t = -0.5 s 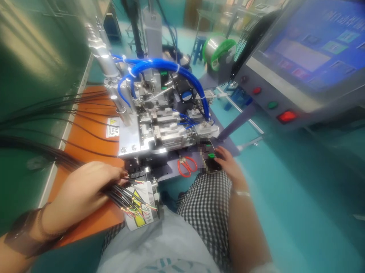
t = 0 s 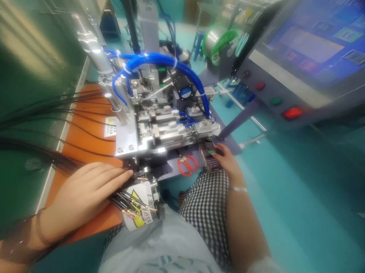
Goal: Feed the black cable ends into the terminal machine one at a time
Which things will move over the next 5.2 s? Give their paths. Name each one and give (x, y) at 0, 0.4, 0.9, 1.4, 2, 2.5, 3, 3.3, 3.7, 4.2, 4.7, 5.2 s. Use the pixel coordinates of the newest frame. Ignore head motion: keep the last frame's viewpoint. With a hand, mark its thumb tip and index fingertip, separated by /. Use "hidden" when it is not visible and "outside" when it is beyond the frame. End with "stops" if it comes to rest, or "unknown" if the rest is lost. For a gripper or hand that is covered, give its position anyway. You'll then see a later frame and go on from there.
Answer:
bundle of black cables: (64, 163) (64, 163) (63, 168) (57, 170) (47, 173) (51, 172) (58, 168) (60, 166) (64, 166) (66, 166) stops
single black cable: hidden hidden (134, 175) (133, 176) (125, 175) (128, 177) (137, 173) (140, 173) stops
left hand: (110, 185)/(133, 175) (112, 185)/(133, 174) (115, 186)/(126, 181) (115, 187)/(129, 174) (120, 186)/(124, 181) (122, 186)/(123, 183) (121, 185)/(136, 171) (125, 182)/(139, 173) (123, 185)/(138, 173) (126, 186)/(142, 173) (130, 189)/(143, 172) (125, 188)/(144, 172)
right hand: (213, 152)/(217, 144) (211, 152)/(216, 143) (245, 157)/(248, 156) (253, 158)/(248, 157) (138, 179)/(131, 171) (138, 178)/(134, 184) (144, 172)/(142, 177) (150, 171)/(150, 176) (150, 173)/(149, 176) (148, 169)/(148, 169) stops

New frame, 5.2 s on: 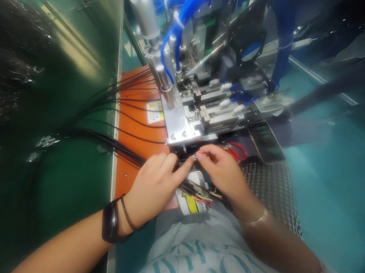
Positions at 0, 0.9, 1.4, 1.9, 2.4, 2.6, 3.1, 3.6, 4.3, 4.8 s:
bundle of black cables: (127, 152) (123, 150) (122, 155) (113, 149) (110, 147) (107, 152) (105, 151) (107, 146) (98, 150) (105, 151)
single black cable: (188, 159) (181, 161) (180, 163) (161, 154) (150, 146) stops
single black cable: hidden hidden hidden hidden (184, 178) (188, 185) (189, 172) (184, 184) (183, 171) (180, 167)
left hand: (176, 173)/(193, 158) (166, 169)/(174, 162) (168, 180)/(176, 163) (168, 171)/(173, 160) (153, 173)/(165, 162) (166, 177)/(168, 172) (160, 175)/(167, 161) (154, 171)/(172, 159) (171, 186)/(173, 174) (171, 181)/(175, 169)
right hand: (199, 155)/(197, 158) (196, 153)/(196, 156) (199, 159)/(197, 160) (195, 195)/(183, 195) (189, 187)/(179, 175) (188, 188)/(177, 181) (198, 180)/(194, 179) (195, 184)/(182, 184) (190, 181)/(182, 167) (186, 168)/(188, 165)

